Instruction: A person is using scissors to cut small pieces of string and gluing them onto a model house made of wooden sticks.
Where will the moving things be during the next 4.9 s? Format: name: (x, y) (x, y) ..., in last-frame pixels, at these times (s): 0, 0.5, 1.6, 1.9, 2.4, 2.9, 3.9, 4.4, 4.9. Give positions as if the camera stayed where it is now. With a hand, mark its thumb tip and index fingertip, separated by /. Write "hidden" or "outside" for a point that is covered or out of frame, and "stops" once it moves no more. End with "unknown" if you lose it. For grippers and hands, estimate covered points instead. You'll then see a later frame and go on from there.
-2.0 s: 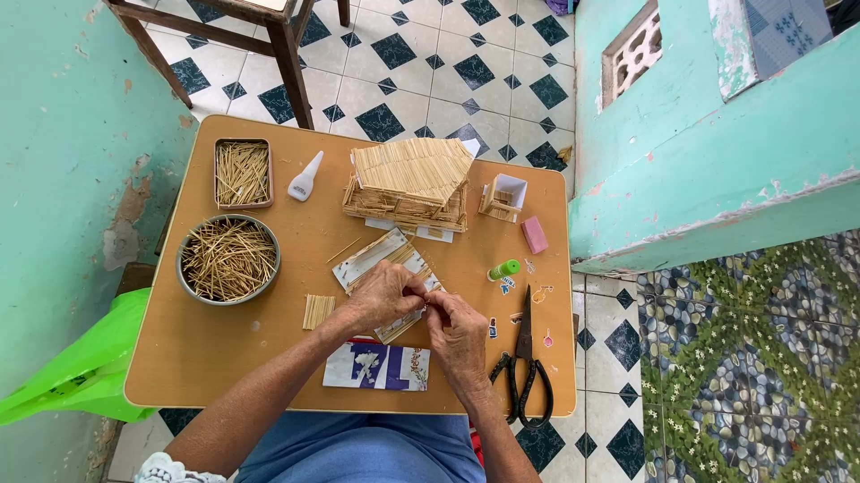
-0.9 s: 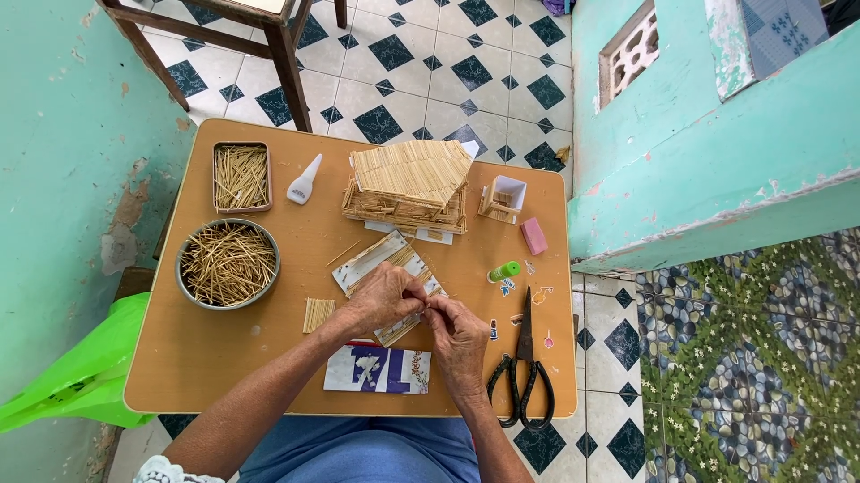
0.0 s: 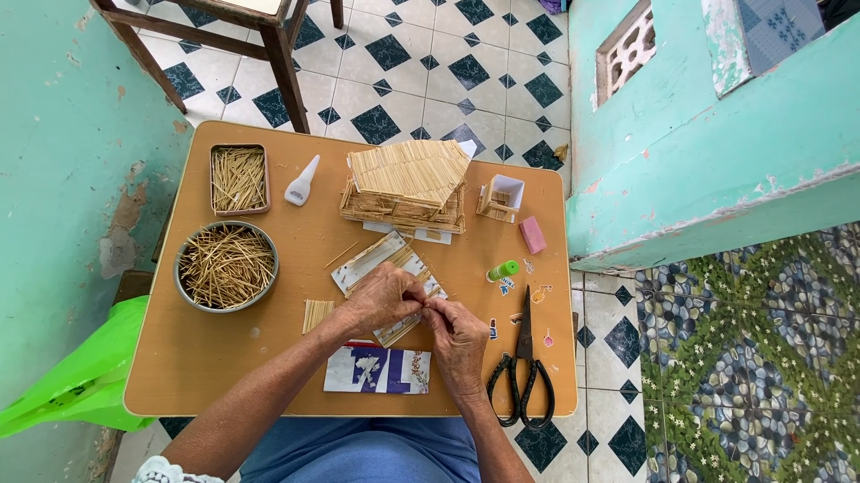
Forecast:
long thin wooden stick: (425, 307) (425, 307) (426, 309) (425, 309) (426, 308) (424, 306) (424, 305) (427, 306) (466, 340)
right hand: (427, 304)/(425, 304) (425, 304)/(425, 304) (425, 306)/(422, 307) (425, 306)/(424, 305) (425, 306)/(425, 306) (425, 306)/(427, 301) (423, 308)/(428, 297) (425, 308)/(430, 297) (503, 383)/(530, 366)

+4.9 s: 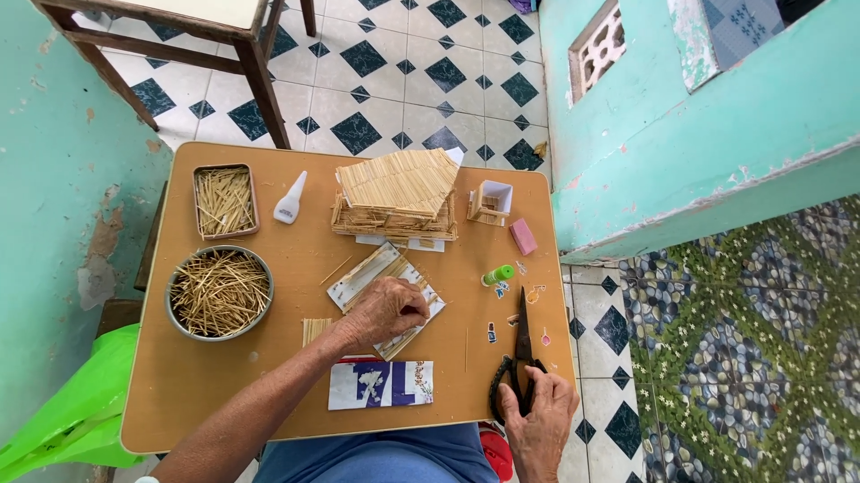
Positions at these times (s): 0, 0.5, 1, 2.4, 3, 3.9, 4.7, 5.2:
black scissors: (523, 352) (523, 351) (560, 370) (473, 360) (474, 362) (498, 367) (483, 368) (482, 364)
right hand: (505, 386)/(529, 368) (515, 388)/(543, 362) (544, 399)/(566, 355) (477, 391)/(488, 346) (466, 393)/(487, 349) (482, 397)/(515, 359) (468, 398)/(500, 355) (470, 398)/(497, 351)

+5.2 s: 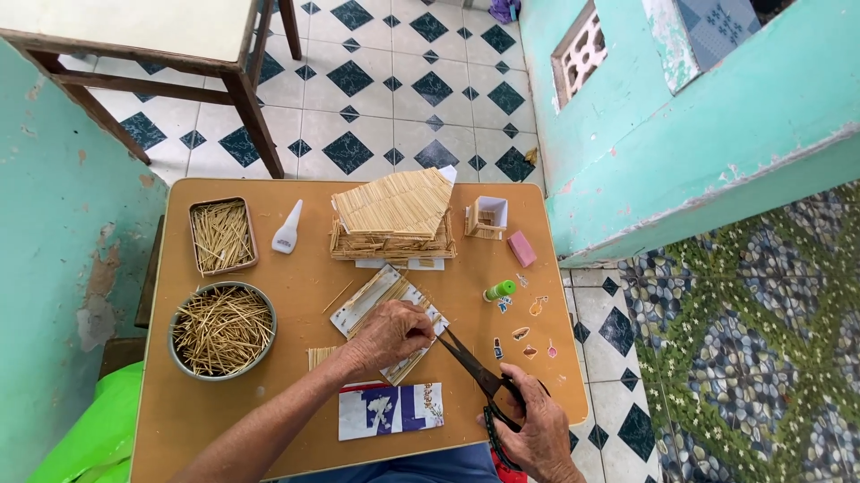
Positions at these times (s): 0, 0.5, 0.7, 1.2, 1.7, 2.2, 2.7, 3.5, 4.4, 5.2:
black scissors: (489, 382) (480, 382) (481, 377) (479, 373) (481, 371) (482, 371) (482, 371) (484, 366) stops
right hand: (479, 417)/(503, 367) (487, 417)/(496, 363) (492, 409)/(496, 357) (493, 404)/(495, 354) (492, 400)/(497, 351) (491, 397)/(496, 350) (495, 401)/(498, 348) (499, 389)/(499, 343) stops

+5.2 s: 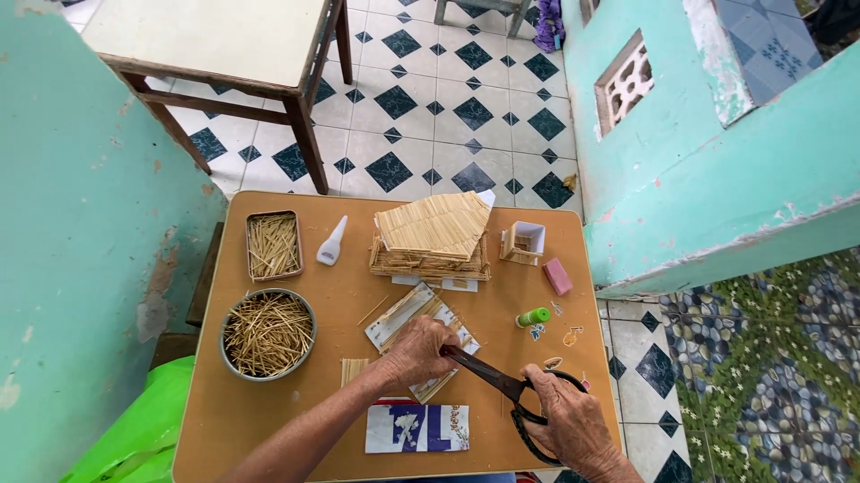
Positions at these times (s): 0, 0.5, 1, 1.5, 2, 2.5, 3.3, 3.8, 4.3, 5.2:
black scissors: (512, 388) (511, 387) (510, 387) (511, 384) (510, 385) (511, 383) (513, 380) (511, 380) (514, 383) (592, 397)
right hand: (530, 416)/(527, 370) (530, 415)/(526, 370) (523, 411)/(526, 369) (523, 408)/(526, 368) (518, 405)/(525, 366) (523, 388)/(524, 367) (511, 393)/(524, 362) (511, 396)/(521, 363) (524, 386)/(527, 367) (570, 424)/(605, 396)

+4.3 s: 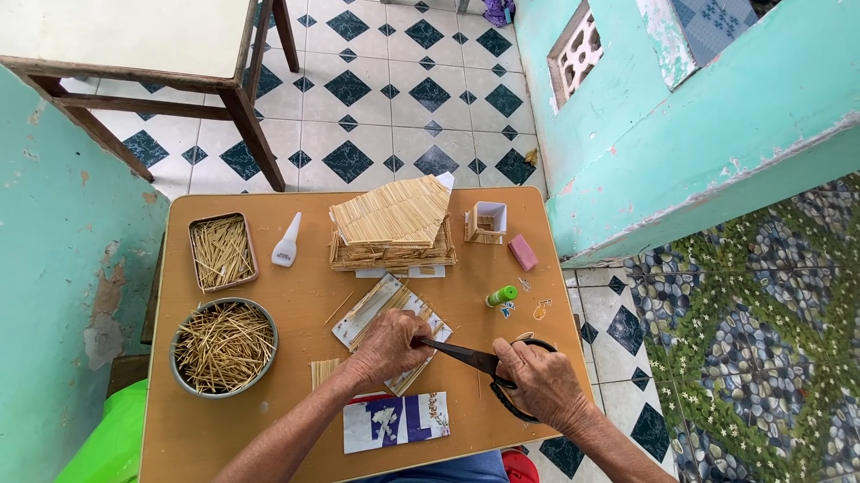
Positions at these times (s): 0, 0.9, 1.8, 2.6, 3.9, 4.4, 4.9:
black scissors: (488, 364) (564, 368) (550, 368) stops
short thin wooden stick: hidden hidden (425, 345) (430, 339) (461, 342) stops
right hand: (499, 365)/(499, 346) (545, 396)/(577, 365) (536, 397)/(566, 366) (431, 341)/(438, 336) (471, 342)/(477, 344) stops

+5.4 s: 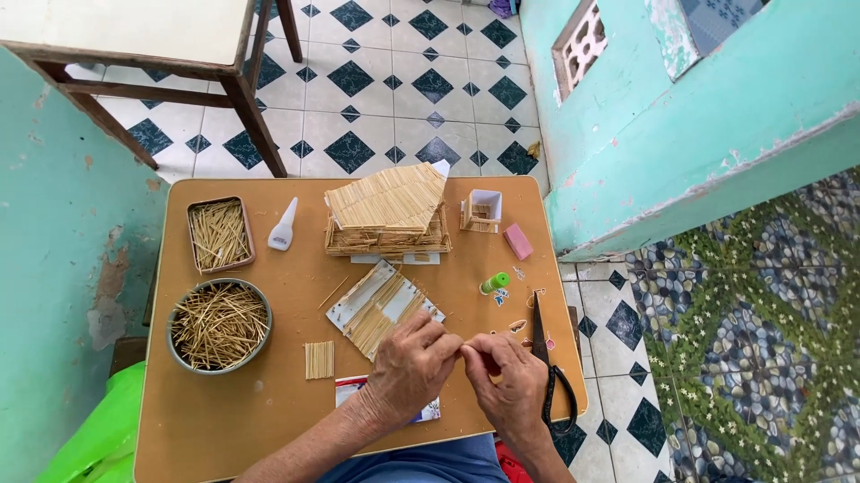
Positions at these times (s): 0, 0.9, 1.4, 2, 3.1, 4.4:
black scissors: (540, 350) (541, 351) (539, 362) (546, 374) (577, 406) (529, 366)
left hand: (462, 341)/(456, 344) (468, 407)/(472, 411) (489, 406)/(491, 411) (523, 412)/(515, 419) (545, 447)/(539, 453) (500, 411)/(492, 416)
right hand: (465, 343)/(471, 347) (545, 381)/(559, 367) (550, 382)/(562, 380) (555, 396)/(560, 386) (588, 388)/(576, 356) (510, 369)/(501, 353)

